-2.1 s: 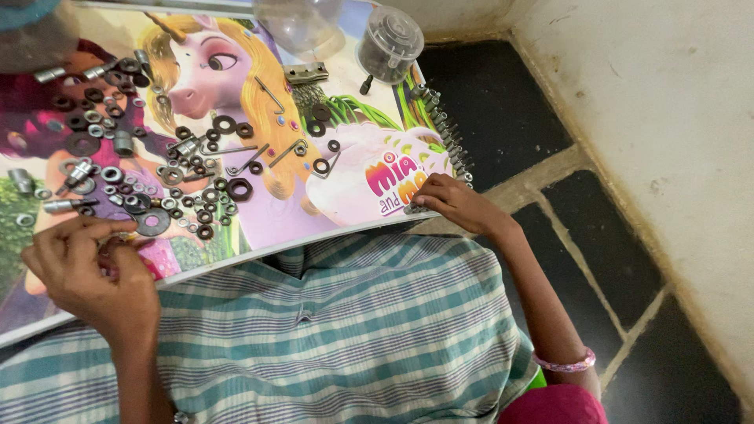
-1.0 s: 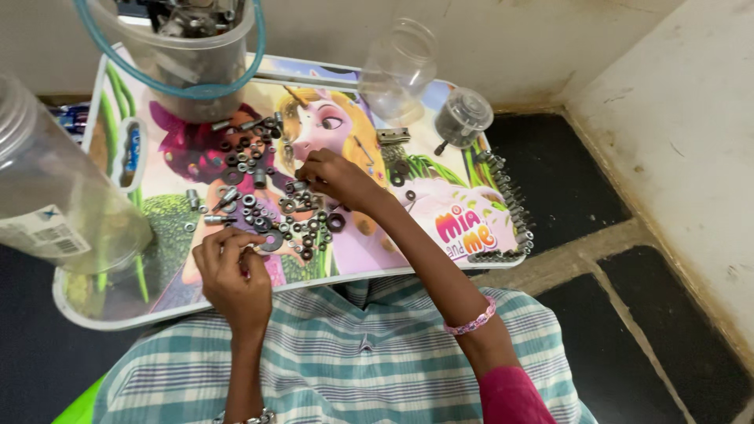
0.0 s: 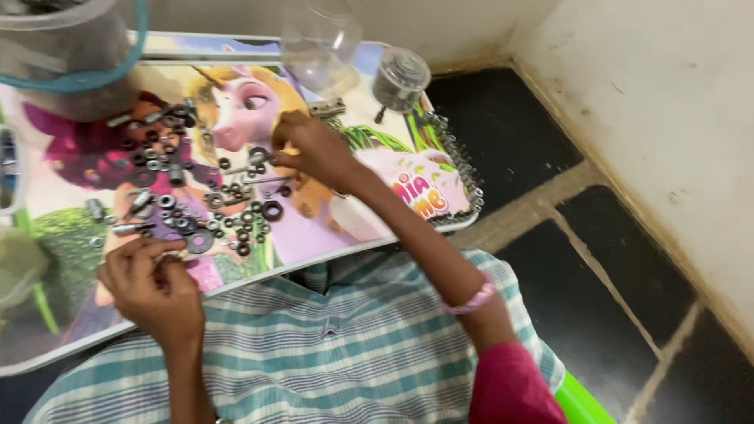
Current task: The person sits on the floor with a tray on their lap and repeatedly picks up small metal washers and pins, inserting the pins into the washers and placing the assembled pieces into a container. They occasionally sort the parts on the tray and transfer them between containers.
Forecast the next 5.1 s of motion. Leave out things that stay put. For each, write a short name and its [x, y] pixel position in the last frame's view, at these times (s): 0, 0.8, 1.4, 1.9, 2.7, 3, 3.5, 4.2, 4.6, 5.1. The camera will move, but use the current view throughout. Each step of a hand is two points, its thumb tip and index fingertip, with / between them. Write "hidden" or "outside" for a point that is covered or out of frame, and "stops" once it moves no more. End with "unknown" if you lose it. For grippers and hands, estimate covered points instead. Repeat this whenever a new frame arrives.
silver metal socket: [278, 155] [421, 219] [426, 220] [424, 224] [421, 232] stops
silver metal socket: [176, 174] [176, 174] [176, 174] [176, 174] [176, 174] [176, 174] [176, 174] [262, 183] [399, 206] [399, 227]
left hand: [168, 263]/[181, 249] [165, 263]/[181, 250] [165, 265]/[181, 251] [164, 268]/[181, 254] [171, 267]/[180, 252] [166, 273]/[173, 255] [160, 276]/[167, 258] [164, 276]/[169, 259] [155, 265]/[168, 259] [153, 272]/[170, 257]
right hand: [277, 161]/[282, 149] [423, 213]/[426, 207] [425, 222]/[427, 213] [427, 224]/[424, 217] [352, 229]/[350, 205] [278, 224]/[271, 202] [207, 197]/[189, 177] [264, 196]/[251, 176] [400, 208]/[392, 198] [408, 231]/[397, 221]

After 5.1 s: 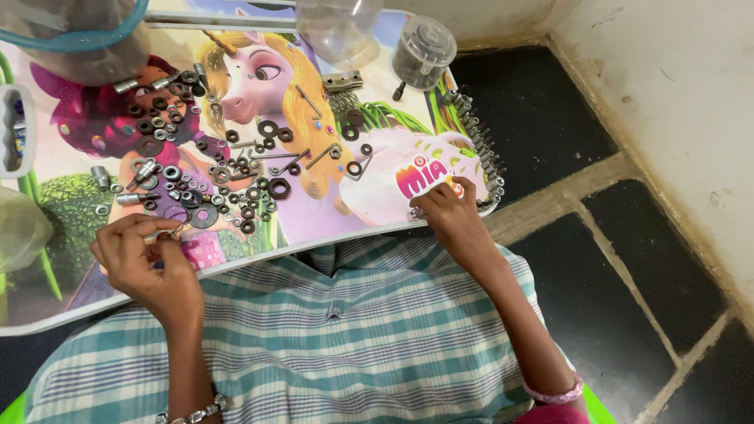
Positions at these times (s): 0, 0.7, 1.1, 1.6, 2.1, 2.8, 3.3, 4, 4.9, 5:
silver metal socket: [416, 211] [430, 220] stops
silver metal socket with bit: [145, 172] [145, 172] hidden hidden hidden [366, 208] [419, 218] stops
silver metal socket with bit: [128, 199] [128, 199] [128, 199] [128, 199] [128, 199] [128, 199] [128, 199] [128, 199] [199, 213] [207, 215]
left hand: [164, 243]/[180, 229] [180, 247]/[187, 234] [156, 198]/[167, 190] [168, 159]/[176, 157] [171, 175]/[151, 160] [364, 215]/[363, 201] [414, 222]/[418, 213] [421, 229]/[423, 213] [150, 219]/[166, 188] [152, 223]/[166, 197]
right hand: [425, 215]/[415, 204] [386, 258]/[369, 235] [395, 257]/[393, 237] [500, 247]/[512, 234] [494, 237]/[506, 224] [481, 236]/[490, 222] [478, 235]/[490, 219] [475, 236]/[485, 219] [423, 261]/[418, 251] [429, 256]/[425, 248]

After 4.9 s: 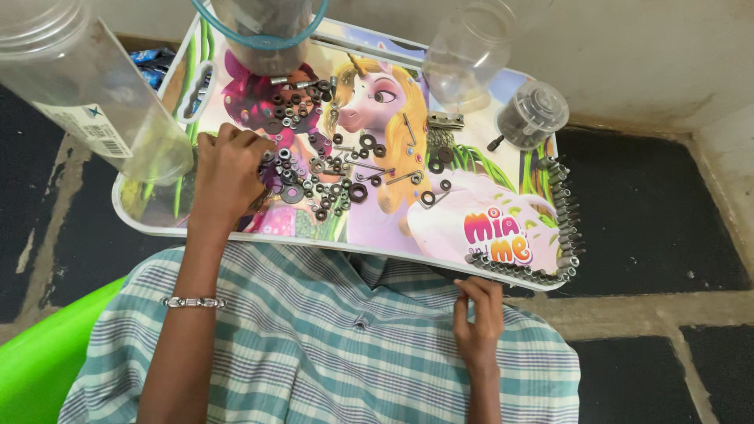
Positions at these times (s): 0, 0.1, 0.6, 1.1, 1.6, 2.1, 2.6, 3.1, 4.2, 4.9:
silver metal socket with bit: [292, 180] [297, 183] [319, 194] [464, 242] [468, 247] [468, 248] [463, 248] [464, 248] [471, 259] [471, 259]
left hand: [252, 169]/[272, 150] [251, 174]/[269, 157] [331, 188]/[329, 177] [463, 254]/[471, 237] [462, 264]/[473, 241] [461, 266]/[472, 246] [459, 257]/[468, 240] [457, 251]/[468, 238] [281, 165]/[287, 162] [230, 179]/[238, 178]
right hand: [462, 293]/[460, 281] [470, 291]/[468, 279] [515, 295]/[517, 288] [531, 294]/[532, 290] [523, 290]/[526, 284] [523, 291]/[525, 284] [527, 290]/[524, 281] [522, 288]/[519, 279] [277, 391]/[242, 390] [321, 180]/[312, 167]

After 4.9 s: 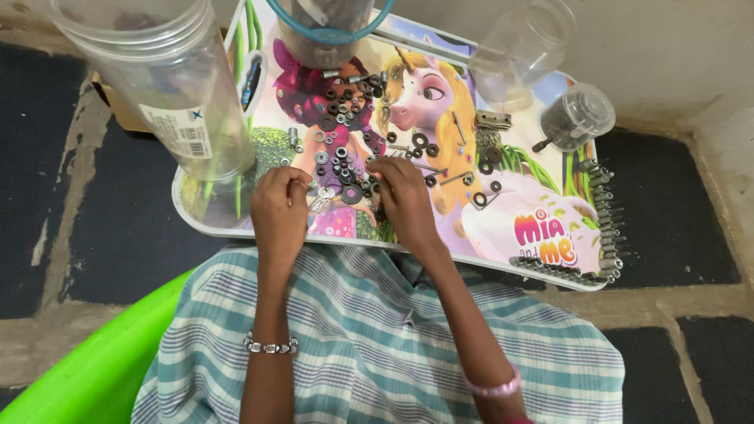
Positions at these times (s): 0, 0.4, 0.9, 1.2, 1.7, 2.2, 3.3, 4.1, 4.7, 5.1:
small bunch of silver keys: [322, 198] [322, 198] [341, 190] [395, 152] [313, 114] [295, 115] [291, 105] stops
silver metal socket: [293, 138] [293, 138] [293, 138] [293, 138] [293, 138] [293, 138] [526, 246] [518, 252] [513, 256] [513, 256]
silver metal socket with bit: [355, 79] [355, 79] [355, 79] [355, 79] [355, 79] [355, 79] [355, 79] [355, 79] [355, 79] [371, 90]
left hand: [295, 179]/[303, 178] [282, 176]/[294, 172] [273, 168]/[283, 165] [272, 173]/[282, 169] [274, 179]/[281, 174] [273, 178]/[279, 173] [253, 172]/[259, 172] [258, 172]/[261, 173] [265, 169]/[272, 170] [268, 173]/[277, 170]
right hand: [381, 182]/[374, 168] [374, 173]/[368, 163] [346, 195]/[343, 179] [412, 149]/[408, 139] [322, 109]/[316, 104] [302, 125]/[294, 118] [516, 254]/[522, 247] [494, 231]/[499, 212] [414, 119]/[408, 94] [336, 79]/[361, 59]

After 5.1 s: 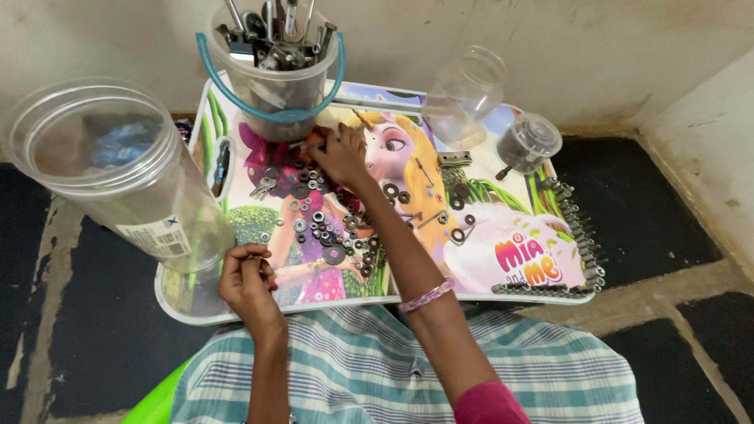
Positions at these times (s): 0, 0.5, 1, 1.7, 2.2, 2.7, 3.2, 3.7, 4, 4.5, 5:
silver metal socket with bit: [308, 143] [315, 141] [413, 186] [425, 195] [494, 258] [496, 283] [495, 284] [492, 290] [492, 290] [492, 290] hidden
silver metal socket with bit: [342, 154] [363, 165] [385, 176] [390, 179] [390, 179] [390, 179] [390, 179] [390, 179] [382, 177] [448, 192] [490, 289]
right hand: [305, 149]/[325, 125] [297, 147]/[319, 132] [412, 194]/[405, 172] [423, 206]/[427, 197] [493, 262]/[495, 258] [499, 281]/[500, 279] [503, 285]/[503, 283] [449, 225]/[450, 214] [385, 174]/[396, 174] [445, 195]/[448, 193] [489, 290]/[487, 282]

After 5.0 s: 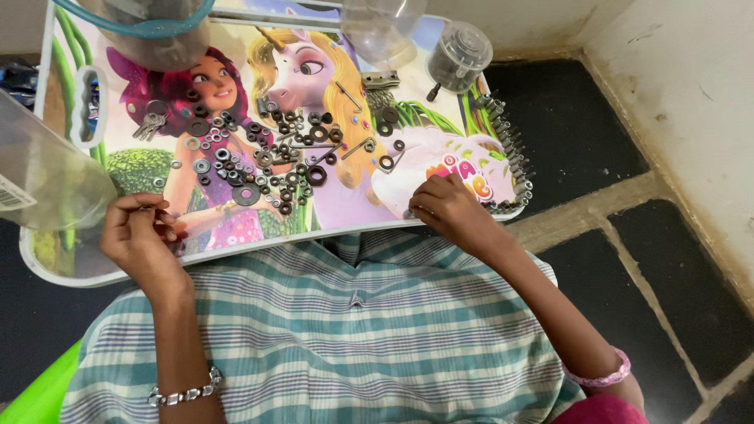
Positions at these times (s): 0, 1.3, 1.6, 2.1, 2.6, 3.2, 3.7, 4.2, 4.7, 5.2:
silver metal socket: [262, 105] [262, 105] [262, 105] [262, 105] [270, 102] [362, 201] [387, 212] [405, 213] [410, 217] [410, 217]
left hand: [145, 205]/[155, 202] [149, 209]/[159, 204] [148, 208]/[159, 203] [202, 200]/[215, 194] [264, 116]/[264, 102] [366, 205]/[364, 196] [381, 218]/[379, 198] [401, 221]/[398, 202] [374, 224]/[364, 191] [298, 218]/[216, 166]
right hand: [416, 215]/[414, 208] [417, 219]/[410, 198] [412, 225]/[407, 205] [379, 294]/[368, 279] [486, 245]/[483, 242] [491, 242]/[490, 236] [485, 238]/[484, 233] [477, 239]/[477, 233] stops

